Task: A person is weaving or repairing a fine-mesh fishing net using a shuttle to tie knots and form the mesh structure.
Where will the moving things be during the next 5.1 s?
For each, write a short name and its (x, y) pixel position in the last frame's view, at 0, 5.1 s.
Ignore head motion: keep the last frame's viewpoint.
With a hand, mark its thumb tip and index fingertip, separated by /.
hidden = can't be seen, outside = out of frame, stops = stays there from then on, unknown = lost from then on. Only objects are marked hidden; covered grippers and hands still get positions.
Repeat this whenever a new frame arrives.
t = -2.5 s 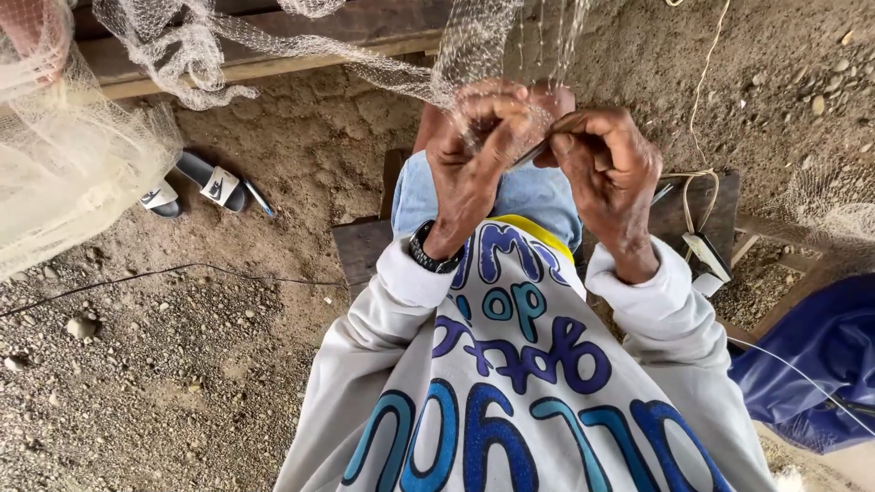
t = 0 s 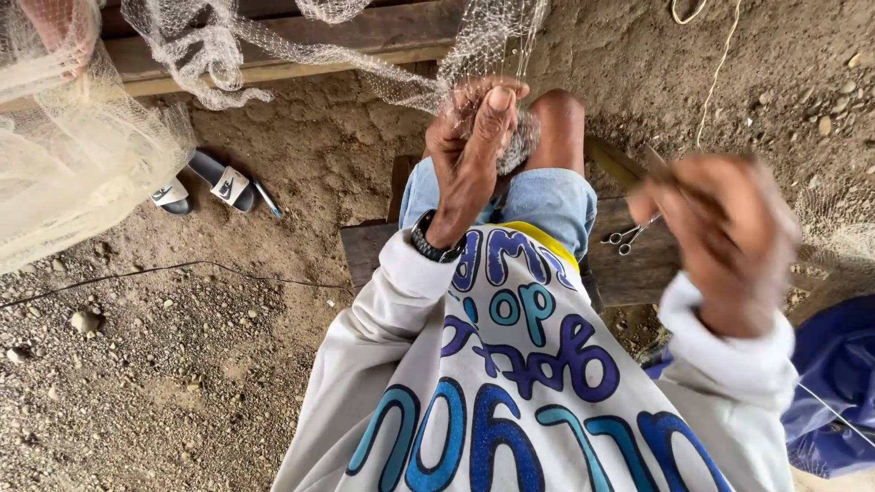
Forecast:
left hand: (501, 108)/(514, 91) (506, 119)/(518, 133)
right hand: (669, 191)/(664, 189) (575, 202)/(564, 178)

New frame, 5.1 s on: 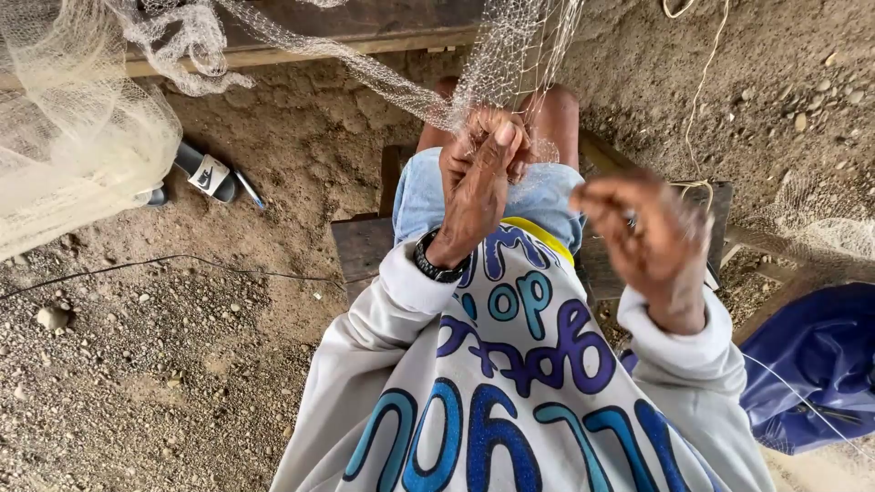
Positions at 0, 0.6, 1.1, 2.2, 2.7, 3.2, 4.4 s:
white fine-mesh fishing net: (506, 57) (503, 61) (509, 63) (524, 58) (517, 44) (455, 44) (473, 37)
long thin netting shuttle: hidden hidden hidden (781, 479) (809, 333) (833, 208) (676, 6)
left hand: (512, 127)/(523, 140) (516, 133)/(514, 150) (527, 143)/(531, 152) (542, 148)/(548, 138) (575, 125)/(559, 93) (490, 114)/(506, 93) (490, 135)/(511, 126)
right hand: (583, 215)/(572, 189) (592, 126)/(588, 126) (568, 153)/(561, 148) (864, 327)/outside unknown

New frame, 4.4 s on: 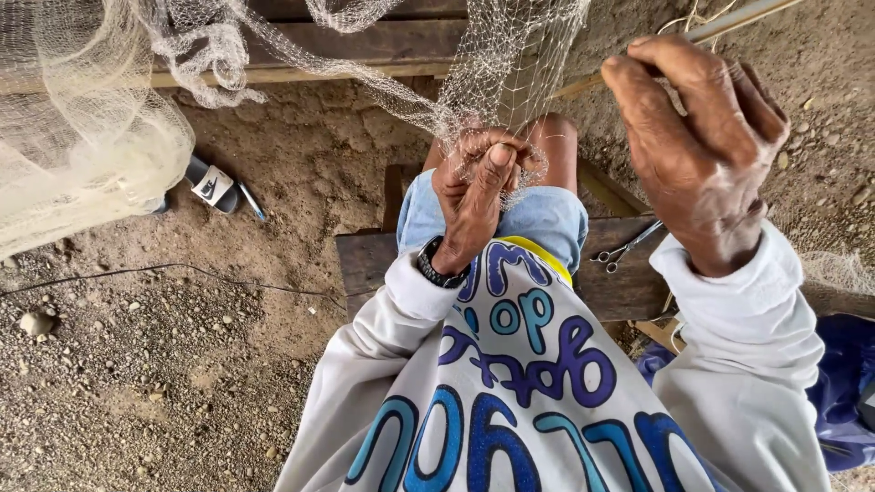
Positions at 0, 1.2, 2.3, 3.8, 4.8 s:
white fine-mesh fishing net: (489, 66) (515, 76) (531, 91) (516, 64) (516, 66)
left hand: (502, 153)/(520, 146) (531, 144)/(552, 153) (546, 168)/(555, 156) (550, 142)/(537, 157) (542, 148)/(536, 147)
right hand: (611, 49)/(618, 63) outside (644, 318)/(639, 301) (653, 146)/(651, 136) (595, 129)/(594, 127)

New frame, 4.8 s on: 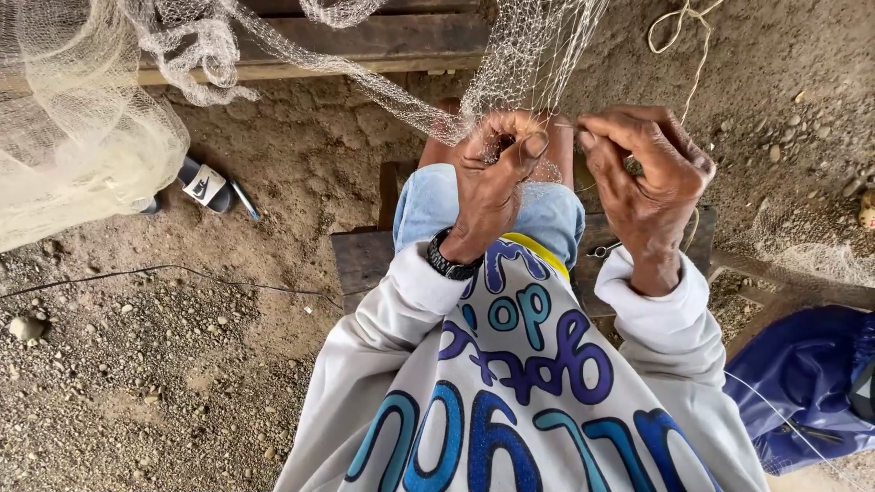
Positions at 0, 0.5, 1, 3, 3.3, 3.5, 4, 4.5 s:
white fine-mesh fishing net: (513, 59) (516, 61) (514, 63) (544, 74) (524, 77) (529, 79) (538, 88) (531, 89)
long thin netting shuttle: hidden hidden (700, 224) hidden (606, 323) (599, 320) (571, 315) hidden
left hand: (540, 142)/(534, 141) (544, 144)/(541, 143) (474, 144)/(546, 151) (525, 157)/(530, 157) (533, 148)/(556, 138) (529, 155)/(558, 142) (535, 157)/(529, 141) (522, 149)/(525, 135)
right hand: (592, 122)/(591, 121) (590, 120)/(589, 120) (703, 238)/(714, 208) (580, 301)/(564, 303) (592, 300)/(578, 302) (580, 297)/(568, 299) (549, 286)/(541, 290) (580, 282)/(570, 284)

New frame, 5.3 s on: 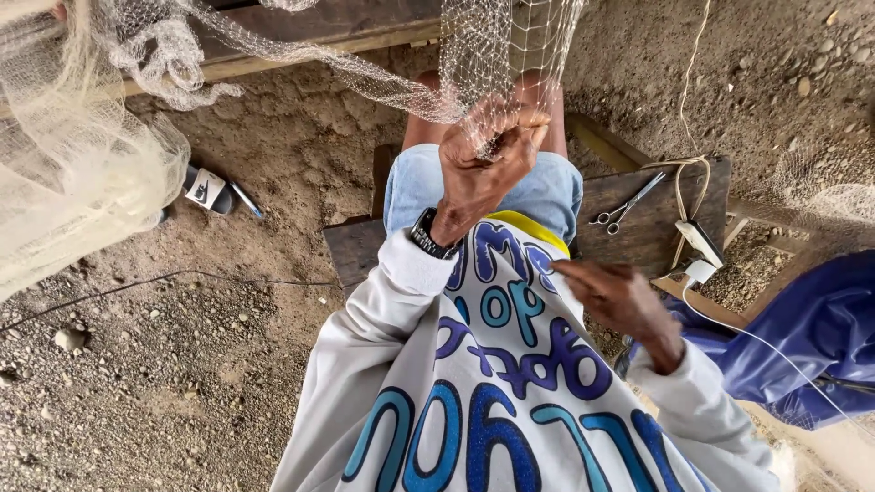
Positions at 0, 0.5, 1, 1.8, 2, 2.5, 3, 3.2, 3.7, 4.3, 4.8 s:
white fine-mesh fishing net: (479, 55) (482, 43) (494, 27) (488, 24) (480, 25) (477, 27) (489, 25) (483, 23) (484, 29) (437, 15) (439, 19)
long thin netting shuttle: hidden hidden hidden (610, 33) (600, 37) (542, 69) (541, 82) (539, 75) (640, 335) hidden hidden
left hand: (527, 137)/(555, 136) (511, 122)/(523, 119) (518, 121)/(512, 113) (524, 125)/(520, 117) (527, 120)/(523, 118) (533, 109)/(529, 117) (533, 121)/(542, 96) (517, 121)/(529, 111) (487, 101)/(503, 89) (461, 115)/(459, 64) (471, 87)/(488, 102)
right hand: (569, 284)/(553, 265) (473, 330)/(443, 320) (821, 46)/(813, 12) (577, 49)/(560, 62) (566, 46)/(551, 64) (578, 115)/(558, 84) (560, 219)/(540, 223) (542, 122)/(530, 108) (704, 331)/(722, 309) (849, 224)/(763, 212) (637, 129)/(637, 123)

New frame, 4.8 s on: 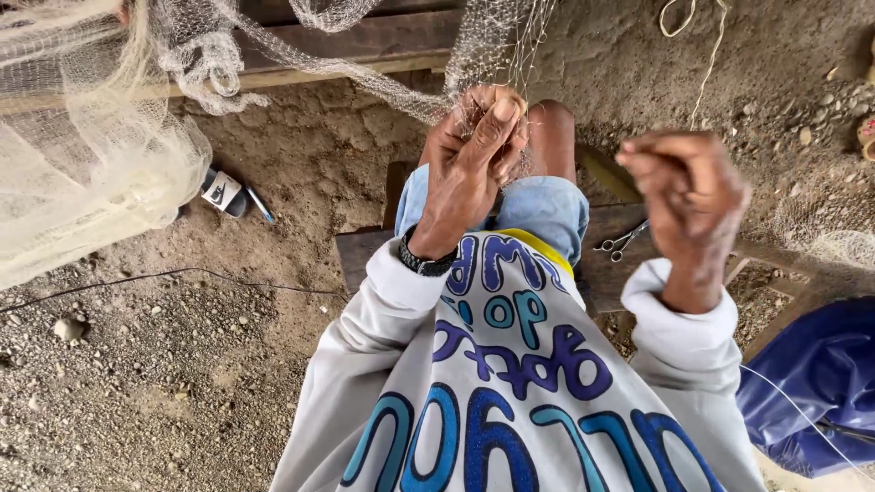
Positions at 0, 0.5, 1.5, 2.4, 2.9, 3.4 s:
white fine-mesh fishing net: (484, 45) (487, 51) (514, 47) (499, 67) (482, 64) (470, 53)
long thin netting shuttle: hidden (566, 204) (567, 164) (589, 139) hidden hidden
left hand: (508, 106)/(521, 120) (526, 132)/(539, 123) (522, 130)/(532, 132) (535, 158)/(536, 144) (526, 163)/(525, 138) (477, 125)/(539, 128)
right hand: (650, 157)/(651, 152) (575, 163)/(575, 157) (575, 163)/(581, 156) (643, 123)/(636, 140) unknown

